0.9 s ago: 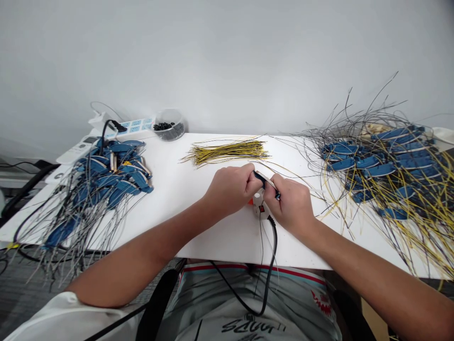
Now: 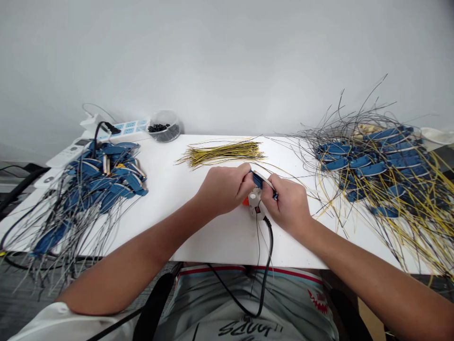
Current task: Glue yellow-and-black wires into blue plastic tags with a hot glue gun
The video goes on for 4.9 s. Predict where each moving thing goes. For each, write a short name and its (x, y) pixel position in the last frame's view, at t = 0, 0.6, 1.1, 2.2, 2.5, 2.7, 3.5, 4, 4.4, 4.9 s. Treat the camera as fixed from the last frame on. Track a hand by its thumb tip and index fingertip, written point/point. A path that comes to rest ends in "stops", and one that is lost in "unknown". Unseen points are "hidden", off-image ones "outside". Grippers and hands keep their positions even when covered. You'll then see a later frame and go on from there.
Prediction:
blue plastic tag with thin wires: (260, 181) (259, 185) (257, 184) (261, 181) (266, 175) (268, 179) (254, 194) (256, 195) (258, 200) (255, 191)
left hand: (248, 176)/(238, 186) (247, 181)/(239, 189) (248, 183)/(238, 189) (249, 176)/(244, 183) (260, 179)/(264, 169) (257, 168)/(264, 170) (268, 173)/(267, 193) (269, 176)/(261, 205) (273, 184)/(262, 210) (266, 172)/(260, 201)
right hand: (267, 185)/(269, 195) (264, 189)/(267, 199) (264, 190)/(266, 199) (267, 185)/(274, 198) (276, 176)/(275, 192) (286, 176)/(261, 193) (267, 184)/(264, 179) (267, 184)/(267, 185) (268, 185)/(270, 186) (270, 183)/(265, 178)

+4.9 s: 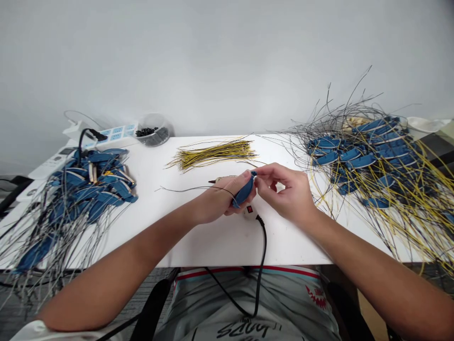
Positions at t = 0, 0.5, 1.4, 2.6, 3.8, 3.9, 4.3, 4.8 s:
blue plastic tag with thin wires: (244, 191) (243, 200) (245, 203) (243, 193) (248, 202) (249, 202) (240, 183) (246, 187)
left hand: (254, 172)/(250, 202) (256, 182)/(243, 209) (263, 189)/(250, 211) (253, 173)/(247, 204) (259, 181)/(256, 206) (259, 182)/(256, 206) (245, 164)/(249, 193) (249, 169)/(250, 192)
right hand: (259, 183)/(254, 178) (256, 187)/(251, 183) (258, 190)/(253, 190) (253, 182)/(245, 181) (255, 187)/(249, 184) (256, 188)/(249, 185) (255, 179)/(253, 167) (254, 178)/(249, 173)

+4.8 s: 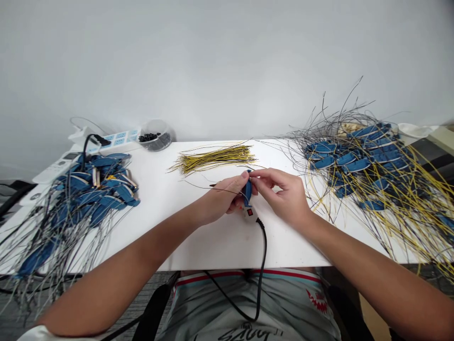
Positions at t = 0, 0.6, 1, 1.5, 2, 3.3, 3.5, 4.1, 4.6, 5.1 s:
blue plastic tag with thin wires: (247, 190) (248, 190) (243, 193) (268, 165) (247, 188) (242, 196) (243, 194) (240, 197) (245, 192) (242, 194)
left hand: (249, 173)/(251, 195) (248, 173)/(254, 199) (244, 172)/(250, 208) (240, 182)/(232, 198) (241, 176)/(238, 174) (241, 182)/(240, 185) (245, 181)/(239, 184) (241, 183)/(239, 184) (251, 177)/(245, 179) (246, 181)/(243, 181)
right hand: (254, 181)/(249, 177) (256, 178)/(254, 178) (252, 183)/(244, 177) (275, 157)/(270, 160) (254, 176)/(251, 179) (245, 192)/(244, 189) (245, 192)/(244, 190) (244, 193)/(244, 191) (249, 186)/(247, 187) (245, 191)/(247, 191)

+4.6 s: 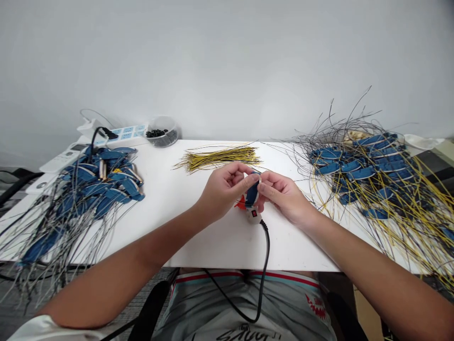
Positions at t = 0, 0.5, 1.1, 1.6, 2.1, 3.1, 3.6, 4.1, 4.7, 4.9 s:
blue plastic tag with thin wires: (252, 192) (249, 194) (247, 189) (250, 181) (254, 180) stops
left hand: (260, 178)/(252, 179) (253, 181)/(250, 182) (245, 187)/(248, 184) (248, 178)/(243, 175) (252, 178)/(249, 182) (257, 176)/(251, 180) (258, 176)/(251, 181) (255, 178)/(250, 183) (252, 177)/(250, 182) (256, 177)/(253, 180)
right hand: (257, 186)/(254, 188) (252, 191)/(253, 191) (249, 193)/(250, 190) (253, 187)/(250, 181) (250, 193)/(253, 181) (250, 189)/(256, 183) (250, 189)/(256, 185) (250, 191)/(255, 185) (252, 190)/(255, 180) (254, 188)/(255, 179)

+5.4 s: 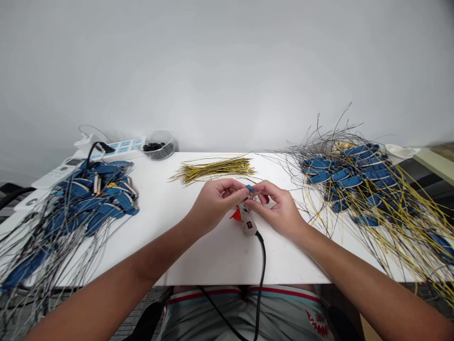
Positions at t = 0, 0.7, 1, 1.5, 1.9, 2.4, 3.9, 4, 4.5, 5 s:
blue plastic tag with thin wires: (249, 191) (247, 193) (245, 193) (244, 193) (249, 193) (251, 193) (247, 191) (246, 192) (249, 189) (261, 185)
left hand: (251, 191)/(248, 196) (239, 194)/(238, 199) (237, 194)/(236, 197) (236, 192)/(233, 193) (239, 198)/(236, 199) (243, 188)/(243, 190) (245, 192)/(242, 197) (242, 192)/(240, 197) (235, 193)/(233, 195) (237, 182)/(239, 183)
right hand: (246, 203)/(251, 197) (247, 203)/(249, 196) (247, 201)/(248, 195) (247, 200)/(247, 195) (253, 191)/(251, 190) (254, 191)/(248, 190) (245, 200)/(249, 194) (245, 201)/(249, 195) (254, 196)/(252, 189) (265, 182)/(256, 180)

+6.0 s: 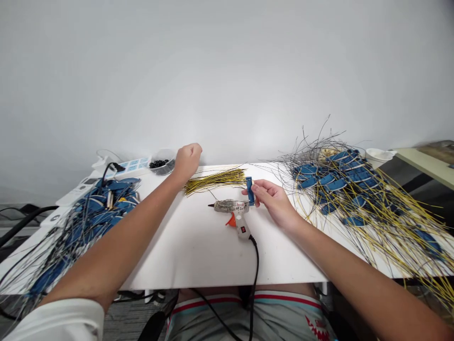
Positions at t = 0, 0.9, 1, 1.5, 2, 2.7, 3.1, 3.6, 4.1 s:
blue plastic tag with thin wires: (250, 190) (246, 196) (245, 197) (238, 205) (235, 211) stops
right hand: (252, 187)/(248, 188) (248, 192)/(245, 191) (246, 193)/(244, 193) (238, 203)/(237, 201) (234, 211)/(237, 208) (238, 203)/(242, 204) stops

